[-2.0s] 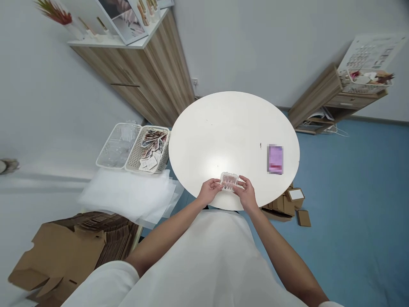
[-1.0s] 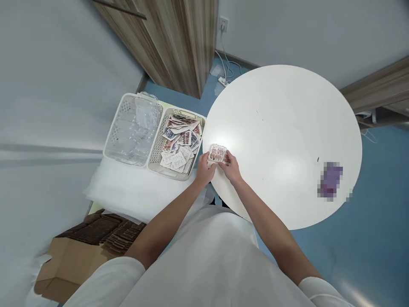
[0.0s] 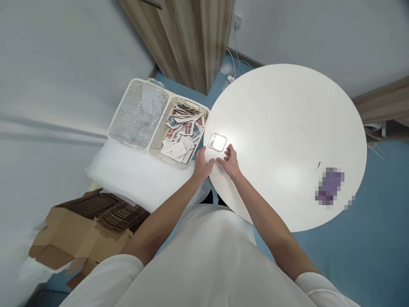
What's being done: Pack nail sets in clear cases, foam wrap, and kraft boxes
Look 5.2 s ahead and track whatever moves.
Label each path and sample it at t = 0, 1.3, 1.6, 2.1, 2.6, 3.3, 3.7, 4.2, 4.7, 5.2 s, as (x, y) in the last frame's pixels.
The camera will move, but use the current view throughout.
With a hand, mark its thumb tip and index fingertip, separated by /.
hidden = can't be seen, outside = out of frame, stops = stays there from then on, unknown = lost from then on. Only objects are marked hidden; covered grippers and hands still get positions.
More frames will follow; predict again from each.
white foam wrap sheet: hidden hidden hidden (130, 176) (130, 181) (183, 181) (245, 190) (272, 178) (274, 173) (274, 173)
left hand: (212, 159)/(206, 147) (155, 191)/(156, 183) (147, 181)/(153, 176) (144, 181)/(149, 181) (145, 187)/(149, 183) (182, 195)/(168, 184) (230, 195)/(223, 176) (250, 186)/(255, 177) (254, 190)/(256, 180) (255, 191)/(257, 179)
right hand: (218, 159)/(231, 144) (163, 195)/(164, 178) (160, 183)/(161, 163) (158, 193)/(144, 188) (148, 177)/(143, 176) (209, 200)/(202, 185) (270, 210)/(275, 195) (283, 199)/(288, 187) (276, 200)/(277, 189) (274, 201)/(280, 190)

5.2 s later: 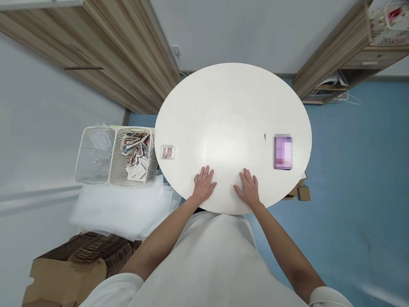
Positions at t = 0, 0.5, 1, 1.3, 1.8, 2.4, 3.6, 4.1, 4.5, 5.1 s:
clear plastic nail set case: (168, 152) (168, 152) (167, 153) (179, 158) (225, 177) (224, 178) (224, 178) (224, 178) (222, 180) (217, 195)
white foam wrap sheet: (226, 157) (226, 157) (226, 157) (226, 157) (226, 157) (226, 157) (223, 162) (224, 164) (223, 164) (219, 173)
left hand: (216, 183)/(215, 171) (168, 167)/(160, 158) (160, 161)/(161, 155) (169, 166)/(172, 159) (218, 186)/(219, 177) (219, 189)/(218, 179) (207, 178)/(207, 182) (209, 177)/(213, 172) (218, 190)/(221, 182) (214, 199)/(215, 190)
right hand: (237, 186)/(240, 174) (183, 174)/(187, 161) (167, 164)/(174, 153) (181, 170)/(185, 158) (232, 189)/(230, 177) (229, 193)/(227, 182) (236, 183)/(234, 186) (236, 185)/(232, 180) (226, 190)/(225, 184) (221, 199)/(223, 194)

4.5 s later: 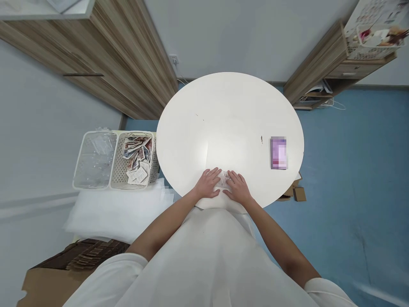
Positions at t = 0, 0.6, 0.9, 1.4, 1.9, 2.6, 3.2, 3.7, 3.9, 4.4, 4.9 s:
clear plastic nail set case: (223, 180) (218, 195) (216, 202) (217, 189) (218, 185) (219, 184) (219, 185) hidden hidden hidden hidden
white foam wrap sheet: (223, 165) (220, 173) (217, 180) (219, 173) (218, 173) (219, 172) (219, 174) (220, 174) (220, 173) (219, 174) (215, 173)
left hand: (219, 190)/(222, 182) (215, 198)/(216, 190) (213, 204)/(214, 196) (212, 185)/(214, 182) (205, 181)/(202, 184) (203, 180)/(200, 182) (201, 181)/(200, 174) (221, 203)/(228, 191) (221, 205)/(229, 190) (220, 203)/(224, 188) (216, 202)/(222, 190)
right hand: (226, 190)/(226, 184) (222, 199)/(224, 194) (219, 204)/(221, 201) (222, 184)/(223, 185) (227, 179)/(225, 178) (235, 181)/(233, 179) (238, 187)/(234, 183) (233, 192)/(244, 185) (231, 188)/(244, 182) (233, 182)/(234, 183) (225, 184)/(222, 179)

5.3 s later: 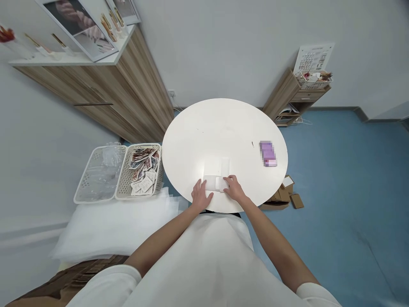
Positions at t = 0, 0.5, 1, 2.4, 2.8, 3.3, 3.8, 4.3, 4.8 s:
white foam wrap sheet: (217, 176) (214, 174) (219, 171) (219, 170) (219, 182) (219, 177) (219, 177) (220, 176) (195, 168)
left hand: (211, 193)/(206, 181) (209, 182)/(204, 178) (216, 179)/(214, 178) (219, 185)/(220, 175) (216, 193)/(219, 187) (214, 178)/(214, 177) (213, 177)/(213, 175) (213, 184)/(211, 175) (190, 180)/(188, 172)
right hand: (225, 190)/(224, 179) (223, 189)/(221, 177) (222, 188)/(220, 177) (222, 191)/(216, 176) (223, 193)/(219, 189) (224, 177)/(223, 178) (225, 179)/(227, 173) (225, 183)/(227, 174) (199, 175)/(201, 167)

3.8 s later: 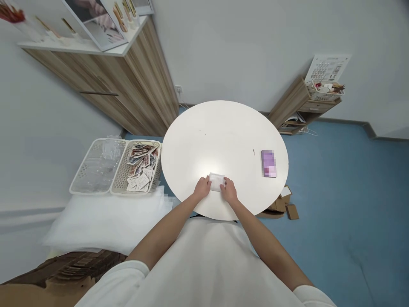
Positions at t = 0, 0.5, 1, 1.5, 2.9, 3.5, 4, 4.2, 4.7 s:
white foam wrap sheet: (217, 182) (217, 181) (193, 171) (174, 161) stops
left hand: (210, 182)/(210, 179) (209, 189)/(208, 179) (187, 182)/(186, 173) (170, 172)/(168, 163) (102, 273)/(99, 261) outside outside outside outside
right hand: (222, 186)/(224, 178) (222, 189)/(224, 180) (196, 179)/(199, 170) (175, 168)/(180, 160) (129, 246)/(125, 235) (85, 273)/(87, 270) outside/(49, 296) outside outside/(48, 294)

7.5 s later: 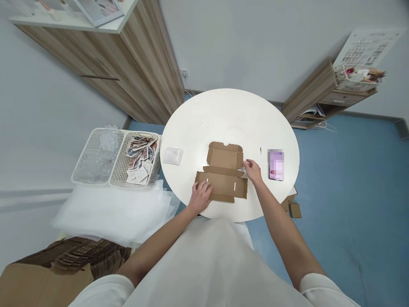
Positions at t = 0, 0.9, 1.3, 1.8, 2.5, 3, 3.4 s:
brown kraft mailer box: (224, 173) (221, 173) (219, 176) (216, 177) (216, 179) (214, 183) (213, 183)
left hand: (211, 199)/(215, 188) (213, 193)/(216, 172) (210, 198)/(208, 174) (193, 189)/(193, 180) (202, 191)/(199, 182) (196, 192)/(198, 188) (201, 199)/(197, 180)
right hand: (245, 162)/(246, 161) (238, 170)/(245, 159) (225, 198)/(227, 177) (223, 198)/(225, 177) (219, 204)/(222, 180) (219, 212)/(219, 183) (220, 211)/(219, 183)

